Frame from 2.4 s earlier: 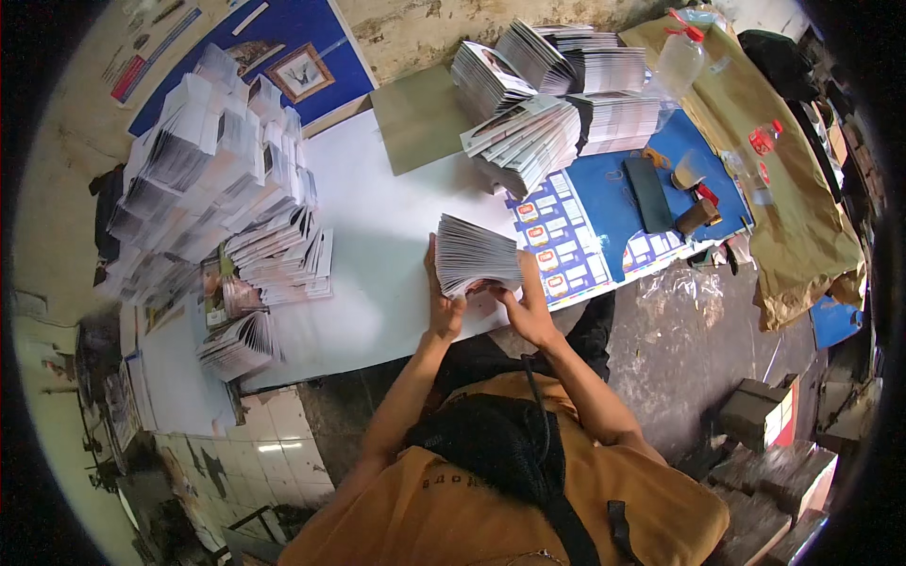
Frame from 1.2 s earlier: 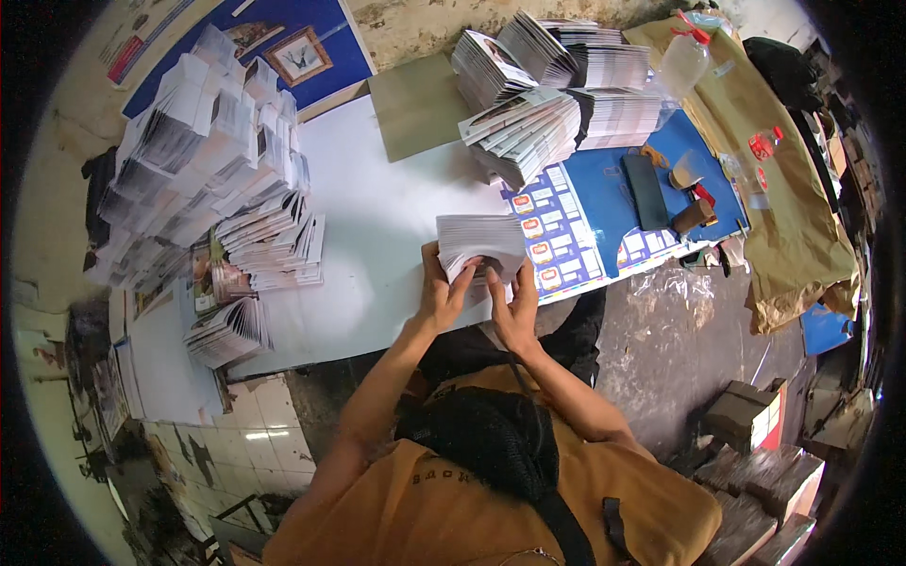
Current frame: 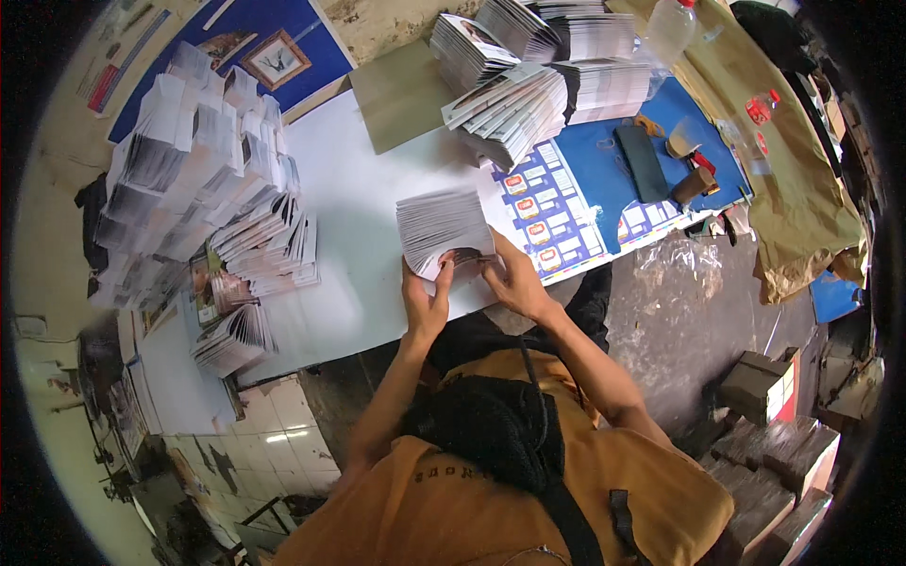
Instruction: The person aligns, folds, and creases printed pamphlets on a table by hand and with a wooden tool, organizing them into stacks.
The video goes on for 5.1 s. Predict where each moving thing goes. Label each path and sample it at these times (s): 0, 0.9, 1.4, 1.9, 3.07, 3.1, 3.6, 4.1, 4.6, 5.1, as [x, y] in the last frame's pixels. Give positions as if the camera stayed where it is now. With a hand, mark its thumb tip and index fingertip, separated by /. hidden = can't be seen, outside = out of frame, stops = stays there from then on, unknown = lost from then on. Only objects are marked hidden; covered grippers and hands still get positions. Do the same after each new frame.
stack of folded white pamphlets: [444, 232] [457, 239] [460, 243] [460, 237] [460, 235] [460, 233] [462, 238] [456, 234] [457, 240] [446, 243]
left hand: [445, 260]/[439, 244] [367, 209]/[356, 208] [444, 172]/[417, 156] [448, 174]/[424, 161] [485, 212]/[446, 183] [485, 210]/[447, 181] [502, 240]/[465, 197] [498, 248]/[460, 207] [507, 259]/[464, 215] [444, 236]/[437, 220]
right hand: [486, 261]/[484, 217] [478, 239]/[485, 233] [480, 248]/[485, 243] [485, 250]/[488, 244] [491, 254]/[492, 250] [492, 253]/[493, 249] [490, 246]/[492, 242] [490, 255]/[491, 247] [490, 248]/[490, 245] [486, 250]/[480, 231]

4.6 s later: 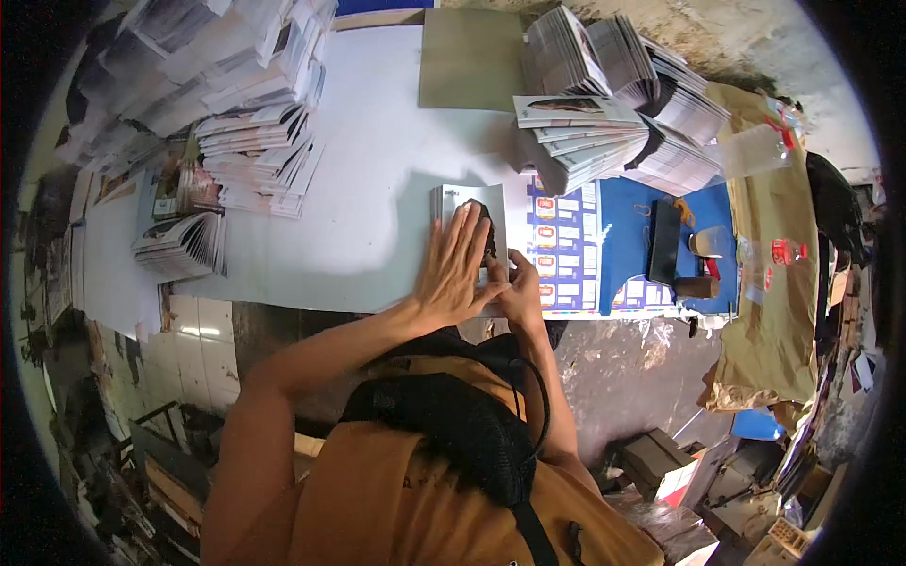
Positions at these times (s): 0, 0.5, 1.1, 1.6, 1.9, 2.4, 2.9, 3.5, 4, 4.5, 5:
stack of folded white pamphlets: [470, 243] [463, 249] [460, 243] [473, 233] [449, 229] [423, 135] [465, 46] [469, 10] stops
stack of folded white pamphlets: [255, 144] [255, 144] [255, 144] [255, 144] [255, 144] [255, 144] [255, 144] [255, 144] [255, 144] [253, 138] [251, 124]
left hand: [506, 280]/[482, 215] [458, 233]/[453, 208] [451, 269]/[433, 212] [457, 251]/[451, 229] [417, 227]/[407, 199] [399, 135]/[380, 116] [455, 21]/[459, 32] [474, 8]/[469, 40] [234, 76]/[206, 101] [217, 150]/[247, 136] [216, 100]/[252, 108]
right hand: [490, 257]/[489, 252] [491, 263]/[493, 241] [471, 273]/[494, 226] [475, 259]/[496, 228] [501, 240]/[528, 214] [526, 258]/[549, 239] [515, 270]/[535, 255] [512, 270]/[530, 255] [524, 252]/[532, 245] [529, 260]/[535, 250] [529, 265]/[533, 257]

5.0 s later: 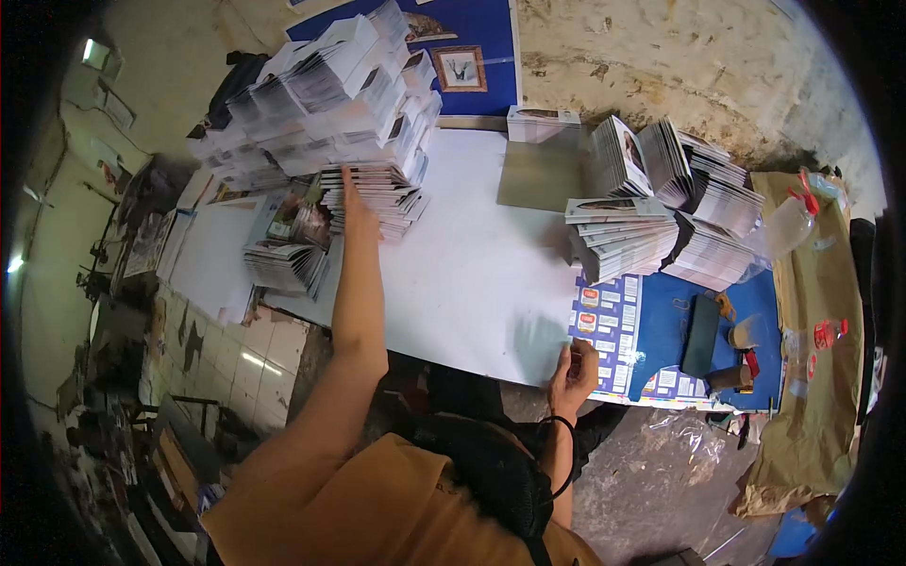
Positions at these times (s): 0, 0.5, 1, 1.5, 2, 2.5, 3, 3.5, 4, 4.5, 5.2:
stack of folded white pamphlets: [368, 190] [362, 192] [371, 206] [371, 179] [402, 185] [509, 294] [519, 309] [543, 304] [515, 310] stops
left hand: [343, 163]/[369, 178] [345, 165]/[366, 172] [361, 190]/[382, 185] [358, 184]/[375, 196] [402, 184]/[397, 179] [502, 313]/[492, 263] [495, 328]/[509, 285] [516, 330]/[510, 287] [502, 351]/[505, 326] [509, 344]/[511, 305] [495, 323]/[501, 292]
right hand: [569, 345]/[574, 340] [558, 331]/[565, 320] [393, 218]/[383, 175] [390, 194]/[390, 163] [439, 208]/[453, 156] [520, 315]/[546, 278] [562, 348]/[613, 316] [526, 343]/[548, 311] [524, 346]/[559, 310] [528, 345]/[539, 322] [553, 352]/[609, 306]

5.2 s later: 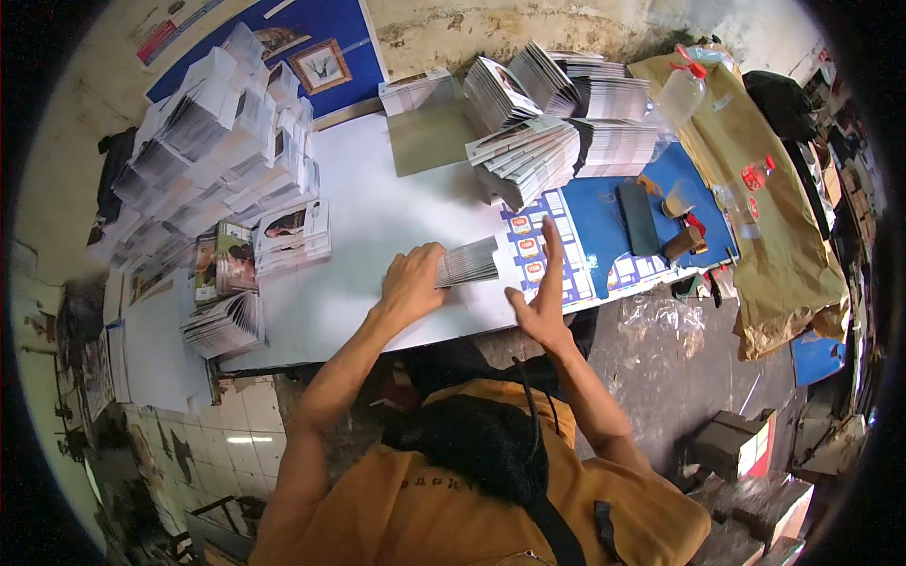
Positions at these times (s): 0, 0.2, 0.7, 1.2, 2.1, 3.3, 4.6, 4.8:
stack of folded white pamphlets: [462, 263] [474, 247] [464, 256] [469, 252] [478, 278] stops
left hand: [444, 286]/[437, 254] [466, 274]/[444, 249] [462, 291]/[461, 273] [463, 286]/[445, 259] [462, 198]/[438, 181] [488, 252]/[462, 217] [482, 277]/[464, 243] [480, 279]/[462, 245]
right hand: [512, 285]/[546, 221] [482, 281]/[494, 241] [482, 287]/[492, 250] [491, 274]/[497, 255] [487, 280]/[491, 274] [492, 281]/[497, 280] [468, 281]/[484, 241] [494, 269]/[524, 237]

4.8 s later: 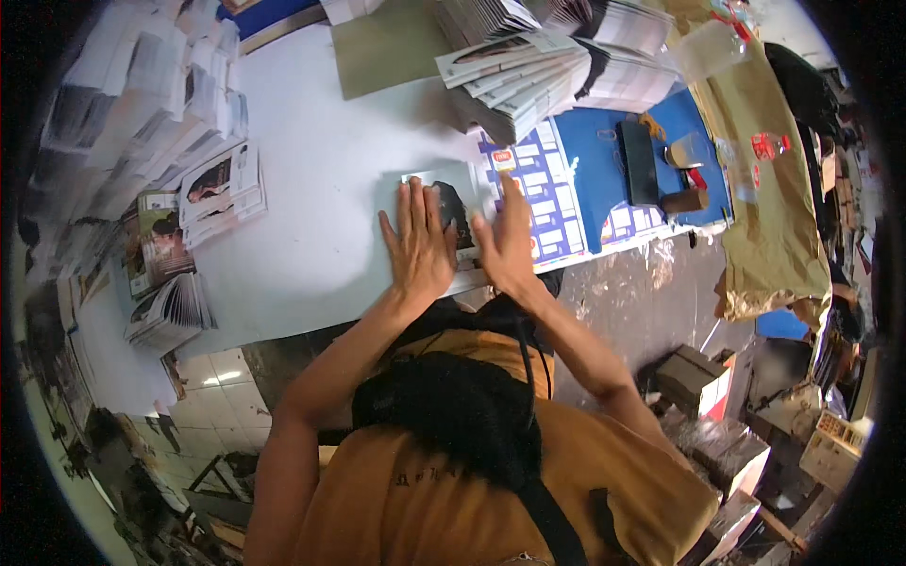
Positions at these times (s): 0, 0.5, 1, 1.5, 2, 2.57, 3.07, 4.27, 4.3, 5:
stack of folded white pamphlets: [440, 222] [447, 217] [426, 211] [417, 206] [421, 210] [422, 220] [394, 207] [423, 209] [415, 214] [411, 186]
left hand: [450, 220]/[427, 180] [442, 210]/[420, 169] [412, 213]/[398, 169] [402, 229]/[409, 210] [404, 211]/[400, 189] [410, 217]/[381, 175] [397, 221]/[376, 194] [417, 238]/[414, 224] [423, 237]/[419, 223] [392, 195]/[374, 184]
right hand: [469, 214]/[505, 171] [452, 191]/[461, 188] [458, 197]/[456, 166] [464, 241]/[482, 181] [445, 225]/[451, 187] [460, 237]/[473, 188] [433, 229]/[444, 177] [438, 242]/[437, 219] [446, 243]/[440, 228] [434, 207]/[441, 182]

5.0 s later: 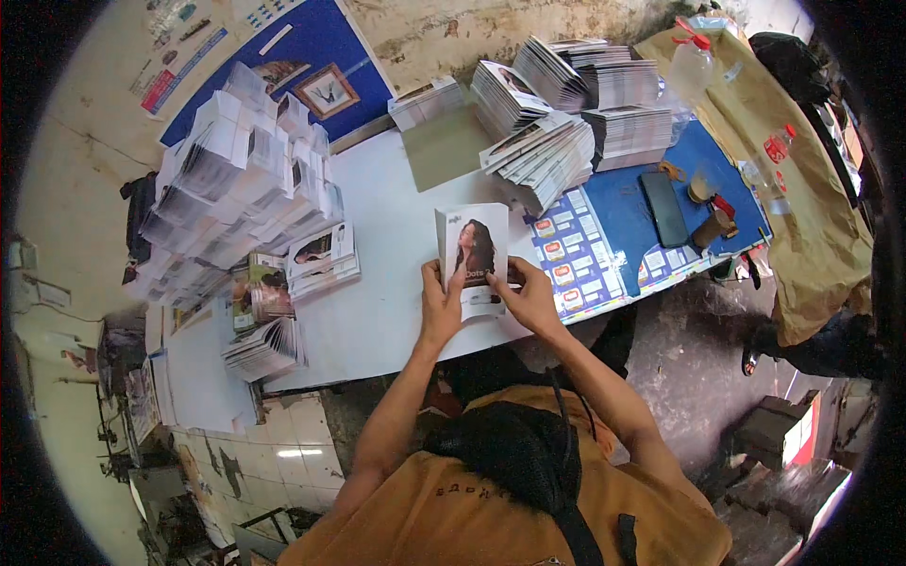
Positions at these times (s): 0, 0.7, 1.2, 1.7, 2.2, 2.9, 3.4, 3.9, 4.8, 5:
stack of folded white pamphlets: [473, 256] [390, 91] [420, 132] [399, 95] [419, 101] [418, 93] [429, 91] stops
stack of folded white pamphlets: [321, 260] [321, 260] [321, 260] [321, 260] [321, 260] [321, 260] [321, 260] [334, 253] [337, 246] [392, 242]
left hand: [460, 264]/[447, 258] [379, 81]/[389, 74] [404, 121]/[410, 118] [396, 65]/[401, 68] [411, 90]/[416, 109] [405, 68]/[417, 83] [287, 180]/[318, 162] [310, 236]/[329, 235] [323, 239]/[332, 237] [379, 245]/[389, 236]
right hand: [493, 274]/[499, 256] [554, 279]/[561, 265] [552, 276]/[558, 263] [551, 277]/[555, 265] [552, 278]/[557, 268] [555, 274]/[558, 266] [569, 260]/[570, 256] [572, 263]/[573, 259] [565, 260]/[564, 259] [530, 253]/[529, 224]

